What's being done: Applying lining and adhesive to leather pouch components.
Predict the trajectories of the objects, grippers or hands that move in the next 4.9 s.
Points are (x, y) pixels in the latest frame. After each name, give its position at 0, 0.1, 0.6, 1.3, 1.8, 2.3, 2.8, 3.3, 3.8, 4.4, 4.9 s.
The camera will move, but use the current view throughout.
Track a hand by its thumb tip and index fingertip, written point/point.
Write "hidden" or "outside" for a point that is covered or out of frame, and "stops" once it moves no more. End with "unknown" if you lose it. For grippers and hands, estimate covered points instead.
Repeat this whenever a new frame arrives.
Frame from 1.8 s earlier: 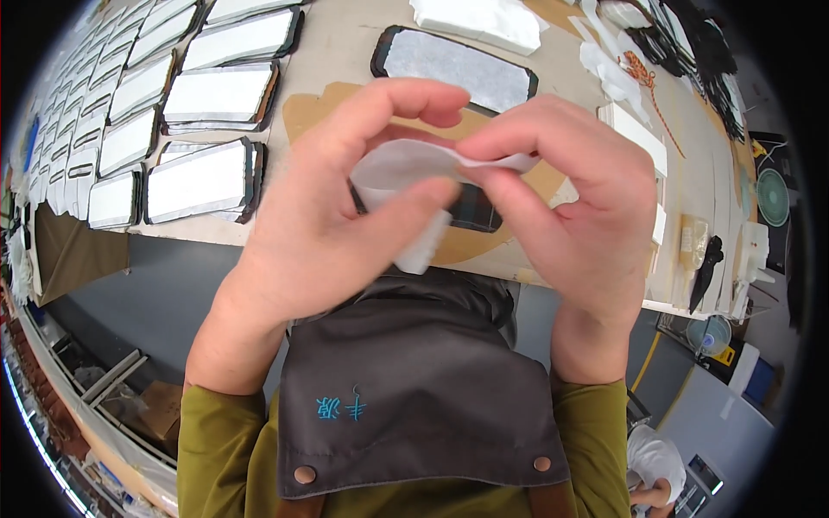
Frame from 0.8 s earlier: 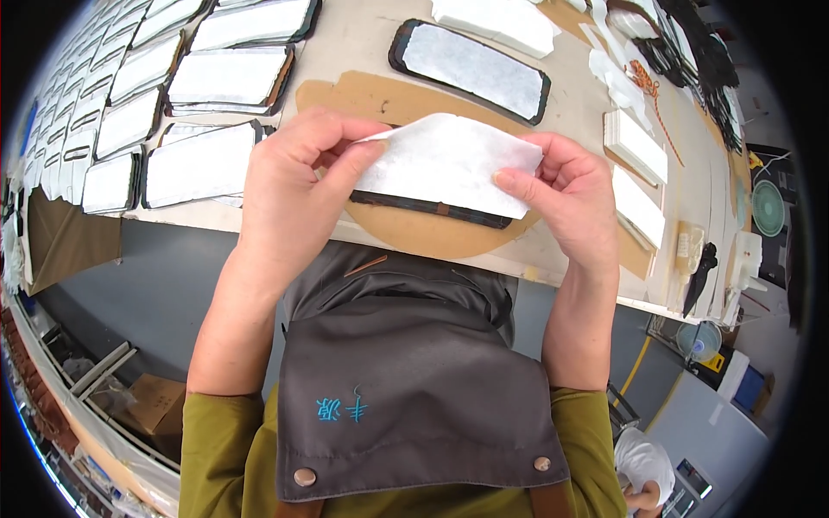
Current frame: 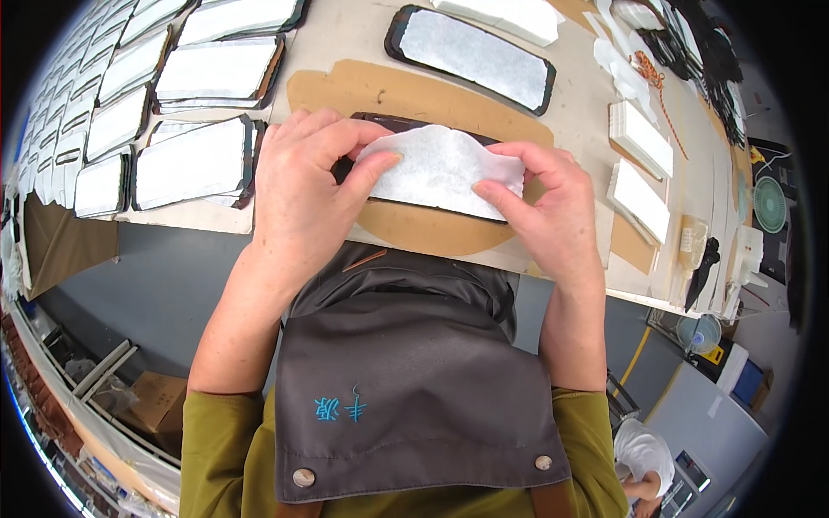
thin white lining fabric sheet: (438, 170) (436, 170) (435, 169) (442, 170) (427, 169) (424, 168) (415, 166) (417, 163) (438, 170) (444, 170) (428, 164)
left hand: (379, 158)/(373, 143) (380, 160)/(374, 144) (384, 165)/(381, 146) (382, 164)/(381, 146) (381, 164)/(386, 145) (381, 165)/(380, 142) (341, 152)/(342, 114) (365, 163)/(381, 145) (392, 201)/(420, 137) (441, 273)/(441, 154) (460, 275)/(498, 189)
right hand: (484, 191)/(490, 154) (482, 191)/(488, 154) (475, 192)/(481, 156) (490, 181)/(503, 155) (465, 179)/(450, 166) (472, 184)/(448, 180) (479, 182)/(451, 180) (473, 179)/(448, 175) (474, 180)/(451, 173) (523, 187)/(526, 170) (518, 183)/(525, 165)

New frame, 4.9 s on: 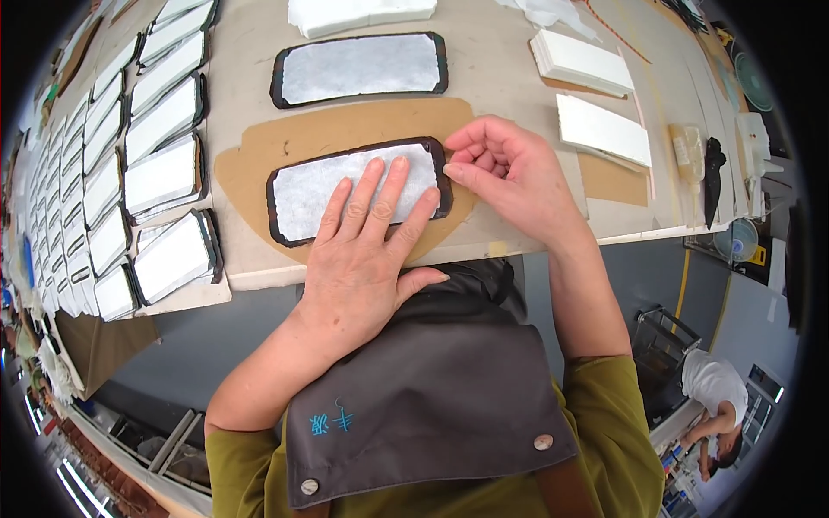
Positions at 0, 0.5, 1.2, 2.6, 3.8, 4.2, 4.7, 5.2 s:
thin white lining fabric sheet: (355, 189) (348, 189) (370, 190) (359, 217) stops
white rectangular stiffener card: (604, 129) (604, 129) (604, 129) (597, 130) (592, 113) (593, 110) (600, 81) (515, 86)
left hand: (427, 278)/(426, 187) (431, 272)/(412, 177) (371, 246)/(358, 181) (554, 140)/(566, 92) (565, 128)/(561, 89) (573, 132)/(565, 89) (569, 139)/(552, 56) (484, 206)/(425, 92)
right hand: (450, 170)/(451, 149) (434, 164)/(436, 142) (414, 206)/(401, 183) (655, 163)/(645, 146) (633, 181)/(643, 171) (574, 177)/(591, 143) (591, 176)/(605, 140) (501, 178)/(487, 94)

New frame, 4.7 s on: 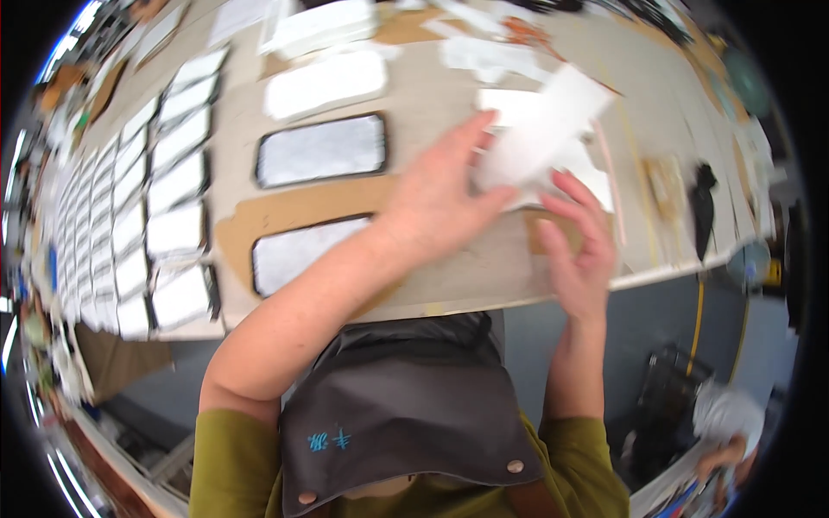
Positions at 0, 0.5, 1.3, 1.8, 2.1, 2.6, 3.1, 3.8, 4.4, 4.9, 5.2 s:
white rectangular stiffener card: (544, 132) (407, 168) (318, 253) (319, 255) (320, 255) (332, 262) (332, 255) (338, 259) (333, 258) (334, 256) (328, 261)
left hand: (507, 199)/(489, 117) (406, 273)/(353, 178) (272, 296)/(236, 256) (273, 296)/(236, 254) (263, 297)/(227, 253) (333, 285)/(312, 209) (330, 289)/(311, 211) (322, 274)/(324, 234) (321, 274)/(325, 240) (320, 302)/(335, 263) (372, 178)/(384, 152)
right hand: (537, 233)/(551, 193) (403, 251)/(415, 169) (355, 276)/(333, 241) (354, 275)/(331, 242) (353, 275)/(331, 243) (346, 277)/(328, 246) (394, 234)/(385, 205) (383, 228)/(388, 229) (396, 239)/(397, 217) (371, 233)/(375, 227) (462, 213)/(468, 203)

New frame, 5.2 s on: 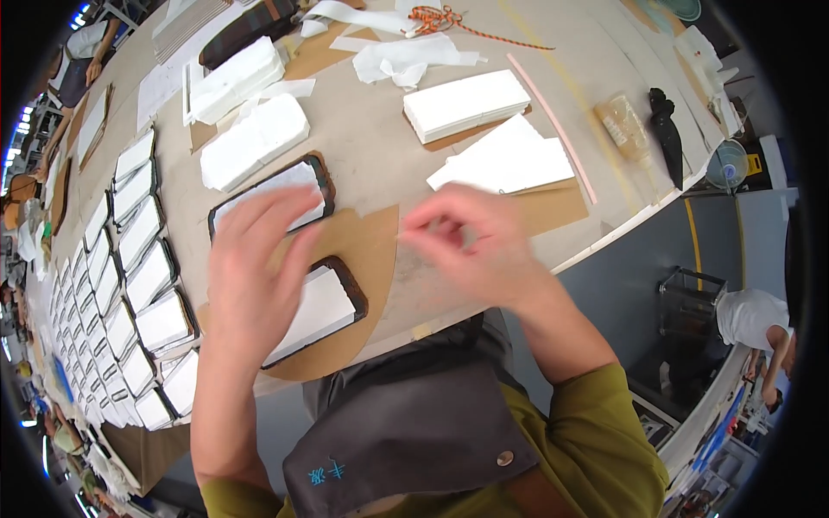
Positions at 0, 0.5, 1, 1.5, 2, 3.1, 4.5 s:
white rectangular stiffener card: (466, 101) (466, 101) (464, 93) (433, 71) (277, 207) (263, 199) (266, 204)
left hand: (311, 232)/(313, 202) (448, 114)/(431, 64) (442, 109)/(417, 82) (400, 99)/(389, 53) (217, 225)/(225, 178) (233, 323)/(213, 295) (254, 257)/(252, 216)
right hand: (409, 234)/(411, 224) (518, 165)/(520, 151) (483, 152)/(478, 126) (478, 145)/(469, 112) (397, 118)/(378, 126) (294, 205)/(274, 170) (297, 215)/(274, 182)

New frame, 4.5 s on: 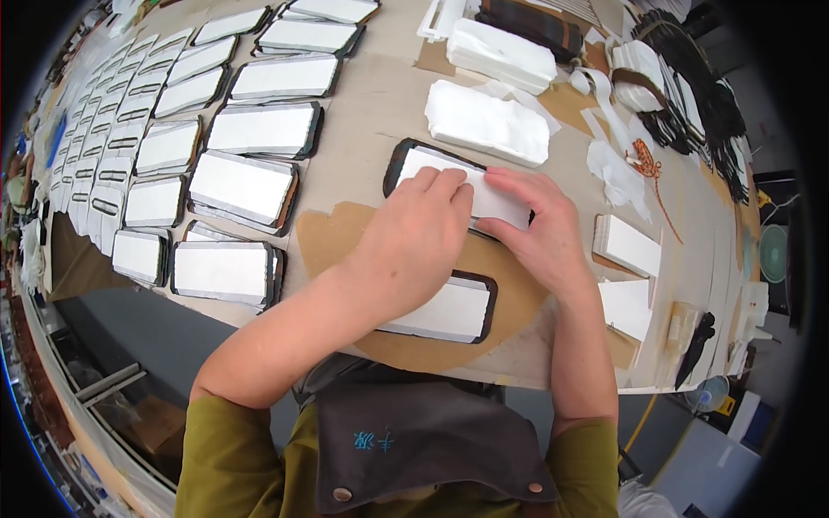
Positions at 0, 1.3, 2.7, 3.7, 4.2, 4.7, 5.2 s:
white rectangular stiffener card: (474, 190) (472, 196) (465, 194) (452, 193) (462, 193) stops
left hand: (433, 225)/(463, 192) (444, 211)/(489, 194) (413, 192)/(427, 180) (387, 186)/(400, 173) (488, 199)/(505, 191) (491, 212)/(501, 204) (481, 219)/(494, 212)
right hand: (487, 223)/(493, 179) (523, 221)/(521, 210) (514, 222)/(525, 207) (458, 212)/(450, 184) (541, 200)/(541, 195) (523, 199)/(524, 205) (526, 202)/(527, 207)

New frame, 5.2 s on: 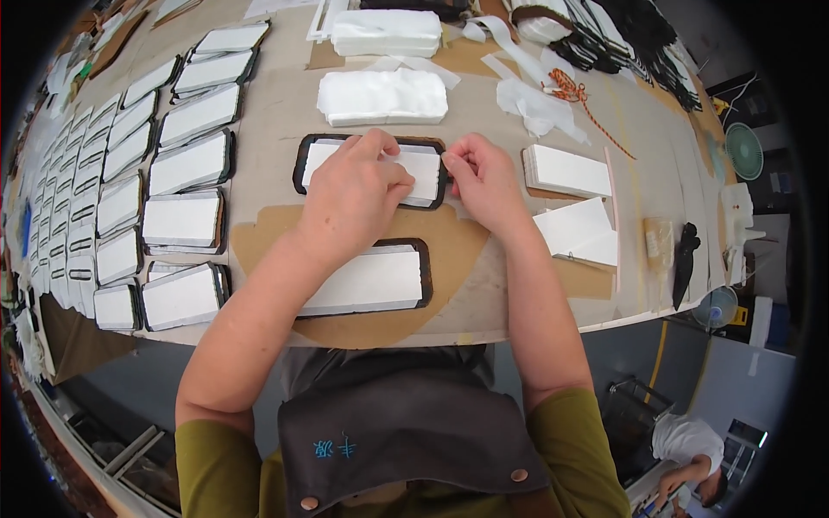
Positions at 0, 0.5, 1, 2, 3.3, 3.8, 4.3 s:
white rectangular stiffener card: (373, 171) (379, 168) (377, 174) (404, 195) (388, 196) stops
dark leather panel with white lining: (370, 171) (376, 168) (373, 175) (402, 196) (382, 197) (388, 199) (394, 202)
left hand: (395, 187)/(406, 177) (377, 153)/(368, 136) (378, 149)/(364, 156) (364, 182)/(366, 165) (339, 182)/(345, 154) (343, 187)/(351, 155) (324, 193)/(333, 147)
right hand: (443, 160)/(447, 165) (448, 147)/(445, 151) (442, 150)/(436, 156) (460, 197)/(462, 186) (462, 202)/(458, 181) (460, 195)/(456, 181) (463, 191)/(459, 195)

